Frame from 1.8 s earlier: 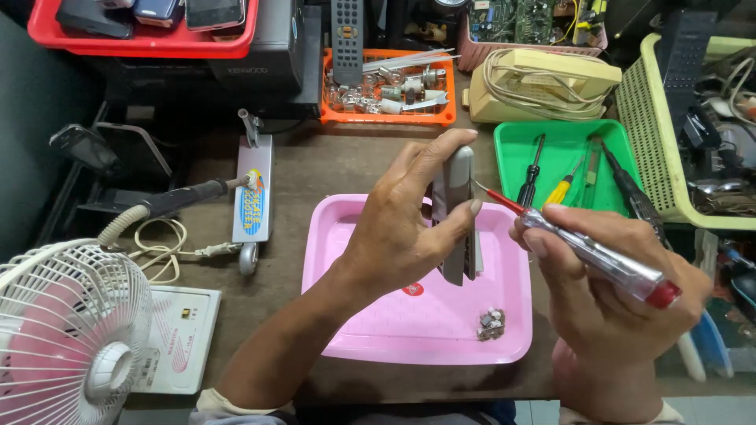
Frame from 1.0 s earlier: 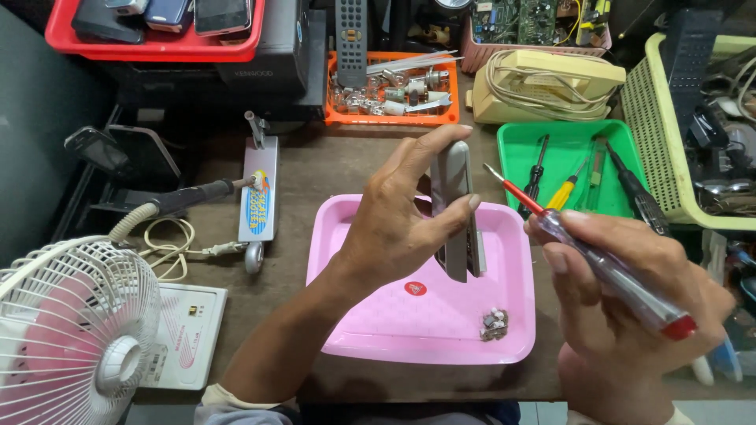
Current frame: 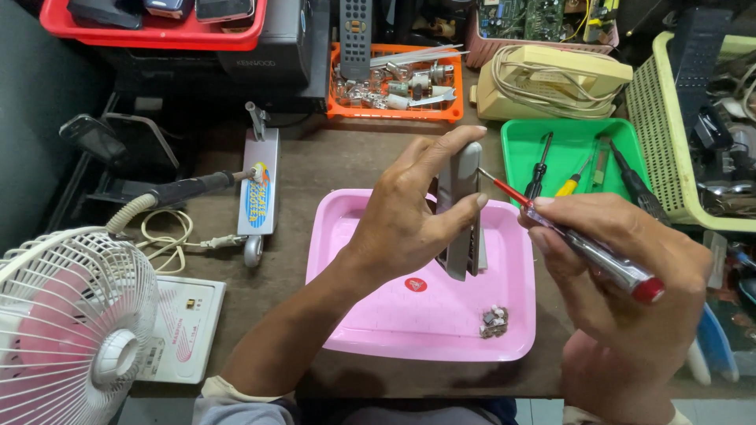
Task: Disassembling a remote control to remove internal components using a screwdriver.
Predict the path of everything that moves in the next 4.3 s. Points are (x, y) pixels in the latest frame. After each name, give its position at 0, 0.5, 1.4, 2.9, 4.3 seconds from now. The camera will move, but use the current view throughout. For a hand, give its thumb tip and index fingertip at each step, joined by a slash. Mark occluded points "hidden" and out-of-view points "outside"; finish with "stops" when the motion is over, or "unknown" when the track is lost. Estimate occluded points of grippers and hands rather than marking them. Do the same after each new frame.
grey remote control: (463, 208) (470, 217) (456, 196) (459, 191) (412, 233)
red and clear tester screwdriver: (575, 238) (591, 245) (564, 210) (534, 233) (558, 213)
left hand: (482, 201)/(482, 133) (491, 209)/(491, 137) (445, 167)/(447, 93) (440, 153)/(432, 93) (383, 192)/(383, 179)
right hand: (540, 230)/(544, 208) (555, 241)/(561, 213) (528, 206)/(533, 203) (498, 265)/(489, 208) (565, 195)/(551, 187)

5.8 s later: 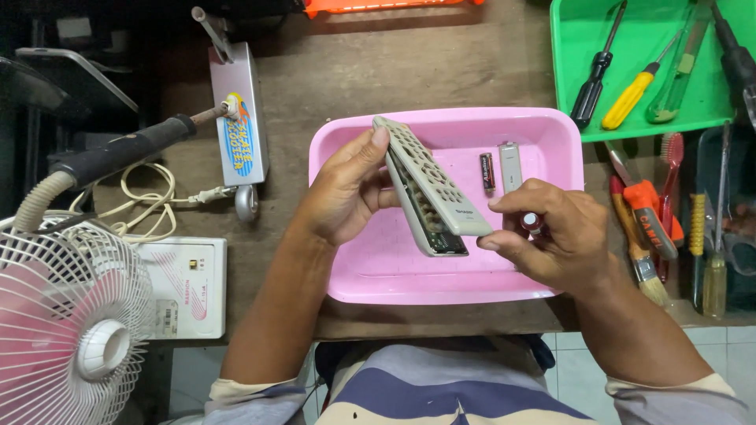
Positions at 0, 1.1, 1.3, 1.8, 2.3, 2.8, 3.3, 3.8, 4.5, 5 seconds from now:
grey remote control: (430, 187) (376, 177) (394, 198) (427, 243) (423, 226) (418, 223) (414, 231) (431, 214) (427, 181) (405, 201)
red and clear tester screwdriver: (533, 224) (552, 217) (535, 222) (521, 199) (593, 167) (592, 195) (626, 210) (677, 176) (655, 139) (626, 164)
left hand: (383, 131)/(412, 131) (359, 118)/(408, 125) (389, 136)/(425, 141) (441, 187)/(454, 193) (453, 217)/(457, 176) (450, 220)/(453, 161) (446, 225)/(453, 177) (460, 207)/(474, 143) (446, 204)/(453, 132) (442, 179)/(428, 140)
right hand: (481, 236)/(490, 204) (585, 219)/(558, 197) (549, 167)/(521, 184) (486, 219)/(472, 175) (558, 164)/(563, 134) (570, 194)/(583, 157) (604, 217)/(609, 158) (660, 147)/(682, 86) (733, 80)/(631, 116) (588, 175)/(664, 125)

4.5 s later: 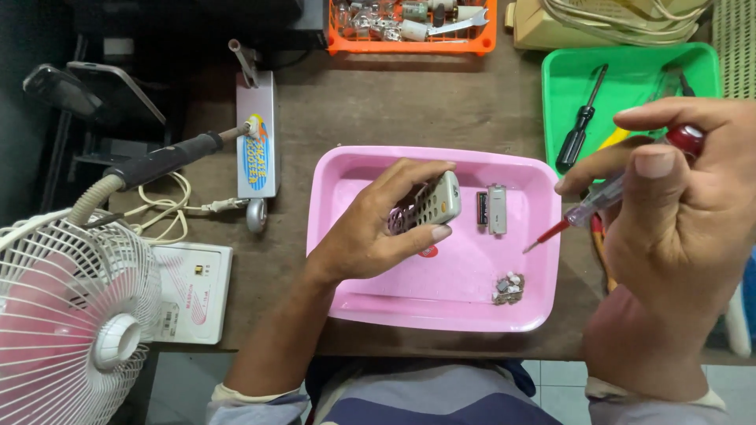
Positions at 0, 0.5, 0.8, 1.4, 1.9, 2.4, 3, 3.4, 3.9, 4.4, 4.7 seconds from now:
grey remote control: (425, 209) (404, 225) (395, 230) (395, 230) (394, 226) (396, 215) (393, 204) (401, 186) (403, 192) (404, 193) (408, 197)
red and clear tester screwdriver: (614, 189) (590, 207) (551, 236) (536, 228) (517, 233) (534, 209) (519, 210) (563, 224) (571, 242) (552, 248) (552, 246)
left hand: (441, 230)/(450, 168) (438, 207)/(428, 172) (432, 201)/(419, 177) (432, 200)/(419, 176) (426, 195)/(415, 167) (429, 196)/(408, 157) (422, 186)/(400, 149) (431, 201)/(408, 148) (431, 209)/(412, 152) stops
right hand: (667, 150)/(598, 168) (560, 214)/(619, 179) (521, 249)/(577, 220) (502, 237)/(553, 215) (474, 247)/(529, 236) (504, 193)/(567, 207) (489, 208)/(555, 212) (538, 223)/(615, 214) (543, 237)/(617, 228) (535, 270)/(565, 248) (514, 265)/(569, 249)

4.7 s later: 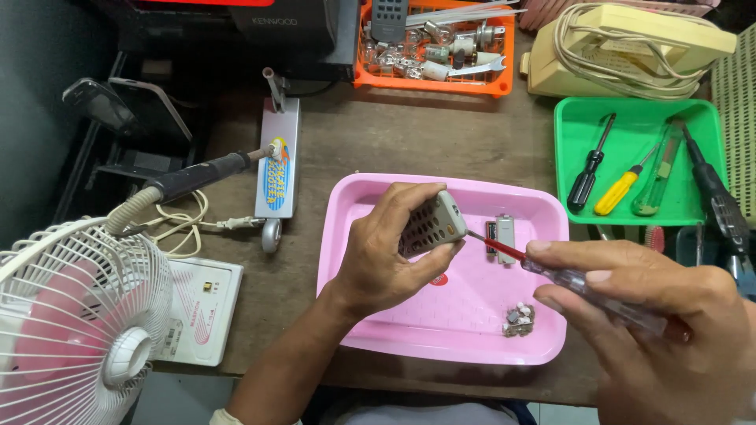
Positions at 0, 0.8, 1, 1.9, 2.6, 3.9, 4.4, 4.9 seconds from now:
grey remote control: (430, 227) (416, 244) (416, 245) (407, 242) (401, 217) (407, 221) (292, 254) (254, 271)
red and clear tester screwdriver: (579, 284) (545, 278) (538, 275) (524, 256) (505, 237) (510, 241) hidden hidden
left hand: (455, 241)/(438, 188) (445, 223)/(420, 183) (445, 223)/(420, 183) (438, 214)/(412, 184) (425, 204)/(396, 175) (430, 203)/(399, 171) (301, 231)/(255, 202) (265, 249)/(207, 222)
right hand: (538, 301)/(597, 288) (509, 293)/(556, 291) (503, 289)/(553, 279) (491, 269)/(542, 258) (511, 257)/(498, 229) (518, 264)/(506, 214) unknown

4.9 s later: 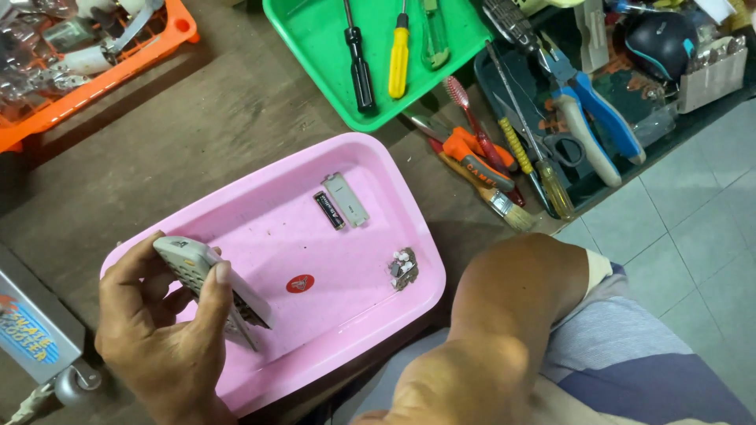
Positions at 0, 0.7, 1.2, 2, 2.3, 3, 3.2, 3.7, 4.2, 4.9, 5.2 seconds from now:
grey remote control: (213, 287) (382, 224) (422, 274) (419, 259) (417, 255) (408, 243) (405, 245) (407, 249) (407, 251) (413, 251) (415, 254)
red and clear tester screwdriver: hidden (420, 196) (480, 182) (472, 196) (475, 196) (471, 213) (486, 232) (465, 296) (461, 295) (467, 302) (475, 312)
left hand: (224, 264)/(162, 239) (415, 235)/(383, 189) (403, 238)/(425, 207) (434, 262)/(432, 212) (432, 257)/(431, 206) (422, 242)/(407, 182) (423, 248)/(406, 200) (434, 262)/(402, 219) (437, 260)/(401, 219) (438, 262)/(401, 224) (440, 268)/(403, 226)
right hand: (17, 338)/(84, 407) (410, 224)/(438, 209) (456, 213)/(478, 205) (439, 233)/(478, 209) (440, 236)/(477, 209) (466, 228)/(463, 207) (487, 255)/(475, 211) (483, 336)/(472, 294) (478, 330)/(469, 289) (476, 333)/(463, 290) (484, 333)/(468, 290)

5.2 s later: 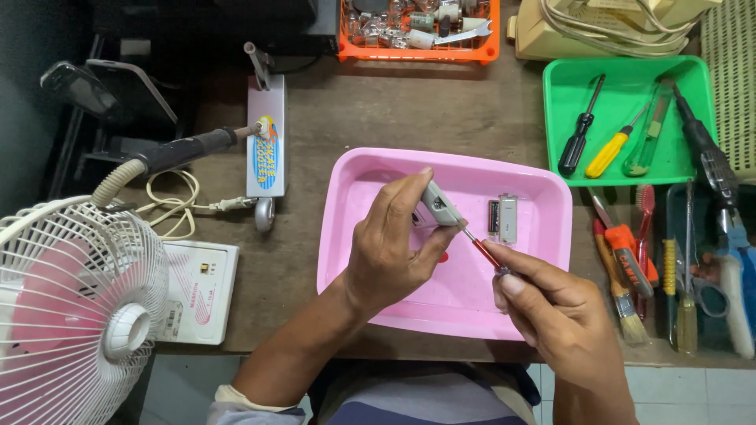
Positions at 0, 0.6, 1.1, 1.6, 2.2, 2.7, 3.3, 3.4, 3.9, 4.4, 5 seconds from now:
grey remote control: (437, 205) (431, 205) (431, 202) (432, 204) (438, 201) (441, 203) (441, 204) (440, 204) (415, 187) (425, 204) (438, 207)
red and clear tester screwdriver: (496, 264) (480, 246) (492, 259) (488, 249) (483, 242) (490, 249) (491, 253) (486, 248) (511, 253) (492, 223) (504, 219)
left hand: (461, 220)/(425, 176) (453, 213)/(421, 172) (457, 215)/(421, 171) (456, 213)/(425, 172) (455, 211)/(424, 173) (458, 215)/(427, 175) (457, 216)/(432, 175) (457, 217)/(432, 175) (437, 204)/(406, 150) (406, 172)/(397, 138) (424, 190)/(403, 137)
right hand: (505, 284)/(488, 244) (492, 281)/(486, 242) (496, 276)/(483, 237) (500, 286)/(495, 246) (497, 278)/(490, 241) (502, 279)/(490, 239) (505, 280)/(491, 243) (499, 283)/(492, 246) (500, 268)/(498, 235) (456, 251)/(470, 220) (476, 238)/(485, 207)

